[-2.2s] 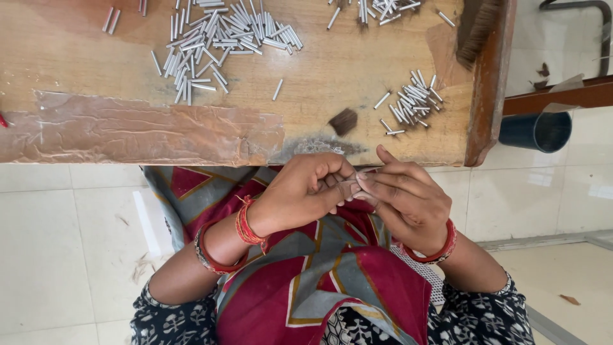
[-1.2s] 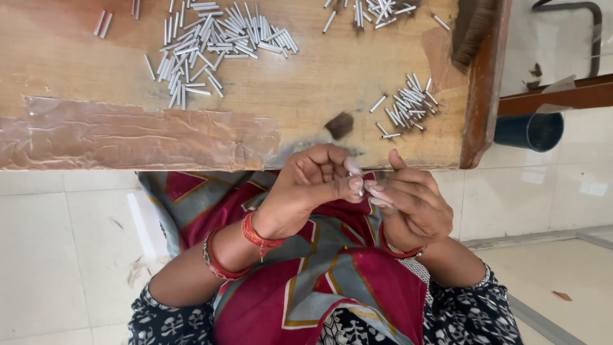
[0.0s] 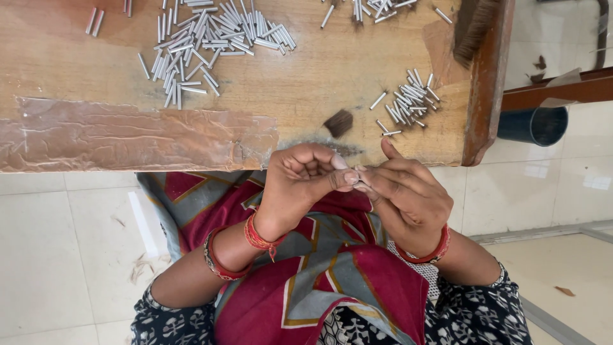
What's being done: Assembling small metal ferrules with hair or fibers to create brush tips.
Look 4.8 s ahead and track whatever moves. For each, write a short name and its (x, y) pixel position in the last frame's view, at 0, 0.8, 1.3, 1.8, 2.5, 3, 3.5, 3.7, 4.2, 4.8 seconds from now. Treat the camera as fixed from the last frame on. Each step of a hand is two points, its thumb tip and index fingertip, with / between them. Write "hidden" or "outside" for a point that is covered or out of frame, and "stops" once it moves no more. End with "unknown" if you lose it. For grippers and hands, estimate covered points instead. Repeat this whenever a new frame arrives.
brown hair bundle: (338, 123) (338, 123) (338, 123) (347, 143) (355, 143) (345, 121) (340, 124) stops
silver metal ferrule: (360, 179) (363, 188) (382, 144) hidden hidden hidden (392, 134) stops
small hair tuft: hidden hidden hidden hidden hidden (347, 160) (344, 173) (353, 176) stops
left hand: (345, 175)/(340, 164) (348, 186)/(342, 177) (346, 147)/(343, 135) (345, 140)/(351, 134) (351, 146)/(356, 123) (338, 129)/(332, 115) (338, 180)/(331, 167) (341, 182)/(340, 176) (346, 186)/(351, 185) (247, 68)/(244, 56)
right hand: (368, 186)/(363, 170) (374, 196)/(370, 180) (393, 151)/(391, 142) (384, 166)/(360, 158) (367, 164)/(362, 160) (360, 169)/(355, 156) (358, 180)/(355, 173) (364, 181)/(361, 181) (374, 190)/(364, 177) (375, 179)/(367, 168)

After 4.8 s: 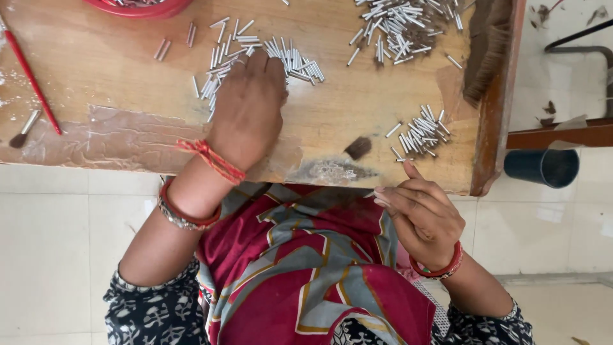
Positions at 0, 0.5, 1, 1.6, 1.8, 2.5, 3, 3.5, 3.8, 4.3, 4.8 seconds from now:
brown hair bundle: (358, 148) (358, 148) (358, 148) (358, 148) (358, 148) (362, 150) (362, 170) (368, 166) (364, 160) (357, 148) (357, 148)
silver metal ferrule: hidden (373, 206) (374, 208) (374, 200) (372, 198) (410, 152) hidden hidden hidden hidden hidden
small hair tuft: (370, 195) (379, 208) hidden hidden hidden hidden hidden hidden hidden hidden hidden
left hand: (278, 95)/(277, 86) (364, 197)/(362, 192) (359, 197)/(358, 192) (362, 197)/(357, 189) (360, 195)/(355, 186) (355, 148)/(357, 138) (359, 164)/(366, 155) (363, 167)/(367, 155) (362, 159)/(369, 141) (339, 169)/(330, 152) (355, 200)/(351, 193)
right hand: (386, 198)/(380, 186) (386, 213)/(386, 204) (377, 208)/(377, 198) (376, 207)/(378, 185) (378, 212)/(383, 186) (414, 165)/(412, 152) (392, 191)/(371, 180) (378, 188)/(372, 182) (378, 193)/(371, 186) (375, 197)/(366, 182) (375, 201)/(371, 196)

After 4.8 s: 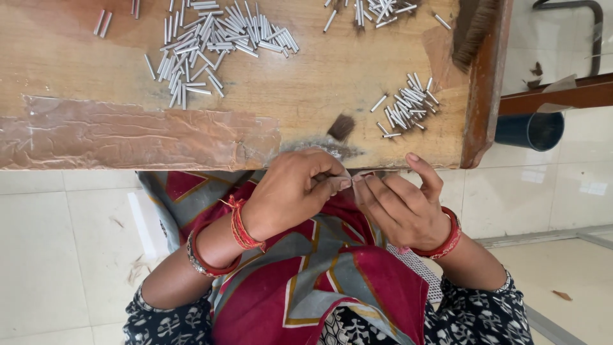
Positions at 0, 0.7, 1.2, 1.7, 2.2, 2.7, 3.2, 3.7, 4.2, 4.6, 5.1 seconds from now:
brown hair bundle: (341, 127) (341, 127) (341, 127) (341, 127) (341, 127) (341, 127) (341, 127) (341, 127) (348, 140) (351, 156) (358, 151)
silver metal ferrule: hidden hidden hidden (363, 198) (366, 196) (361, 182) (365, 190) (367, 196) hidden hidden hidden
small hair tuft: (351, 179) (351, 180) (357, 180) (369, 196) hidden hidden hidden hidden hidden hidden hidden
left hand: (342, 184)/(338, 177) (339, 177)/(336, 176) (253, 65)/(259, 50) (353, 188)/(356, 180) (352, 184)/(351, 178) (347, 178)/(343, 167) (350, 186)/(346, 174) (351, 190)/(346, 182) (339, 134)/(346, 128) (344, 141)/(355, 128) (351, 155)/(356, 133)
right hand: (363, 183)/(359, 179) (370, 191)/(360, 180) (378, 186)/(369, 177) (374, 200)/(375, 192) (370, 196)/(373, 188) (369, 187)/(365, 172) (371, 197)/(368, 182) (376, 200)/(370, 184) (389, 172)/(362, 161) (383, 173)/(360, 164) (368, 172)/(361, 163)

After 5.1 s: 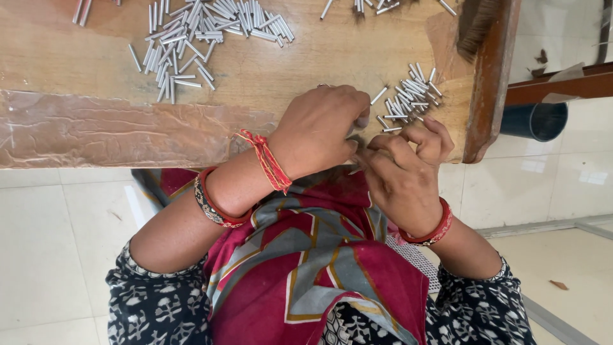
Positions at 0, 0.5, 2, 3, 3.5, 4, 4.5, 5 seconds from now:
brown hair bundle: (356, 140) (344, 115) stops
small hair tuft: hidden (348, 155) (359, 168) (367, 182) hidden hidden hidden hidden
left hand: (350, 145)/(355, 121) (347, 118)/(346, 100) (318, 128)/(324, 122) (349, 170)/(347, 160) (352, 176)/(348, 165) (347, 170)/(342, 163) (350, 177)/(346, 166) (349, 179)/(344, 173)
right hand: (368, 162)/(360, 152) (362, 163)/(360, 153) (378, 175)/(374, 166) (376, 189)/(377, 178) (368, 181)/(370, 171) (371, 180)/(367, 164) (370, 186)/(371, 165) (374, 186)/(367, 171)

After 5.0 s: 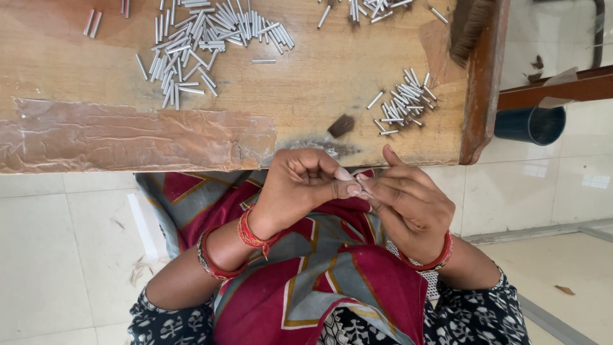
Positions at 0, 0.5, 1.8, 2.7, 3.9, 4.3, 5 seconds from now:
brown hair bundle: (341, 126) (349, 138) (354, 151) (354, 135) (348, 130) stops
silver metal ferrule: (263, 61) (263, 61) (263, 61) (263, 61) (263, 61) (263, 61) (360, 171)
left hand: (348, 186)/(343, 180) (342, 130)/(347, 124) (357, 132)/(360, 119) (351, 141)/(354, 119) (351, 184)/(349, 177) (339, 169)/(344, 168) (353, 175)/(362, 161)
right hand: (372, 193)/(366, 178) (381, 172)/(354, 160) (366, 165)/(365, 162) (364, 173)/(359, 163) (366, 191)/(363, 170) (377, 181)/(367, 171) (377, 184)/(376, 177)

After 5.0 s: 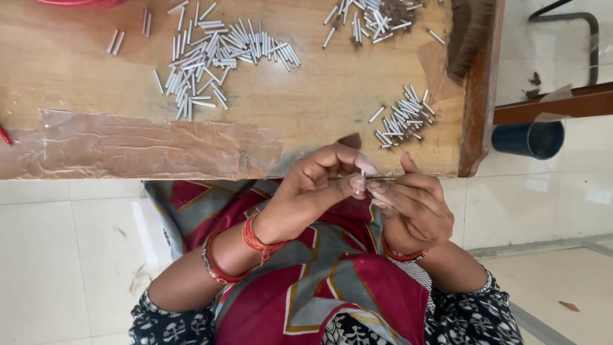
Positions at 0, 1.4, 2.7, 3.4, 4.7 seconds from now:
brown hair bundle: (351, 141) (351, 141) (347, 145) (353, 164) (349, 143)
silver metal ferrule: (363, 179) (364, 190) (395, 145) hidden hidden
left hand: (356, 184)/(364, 170) (350, 187)/(344, 177) (350, 151)/(352, 138) (353, 155)/(355, 140) (336, 179)/(331, 168)
right hand: (379, 193)/(378, 186) (369, 201)/(370, 178) (401, 156)/(404, 142) (368, 180)/(365, 173) (358, 185)/(355, 179)

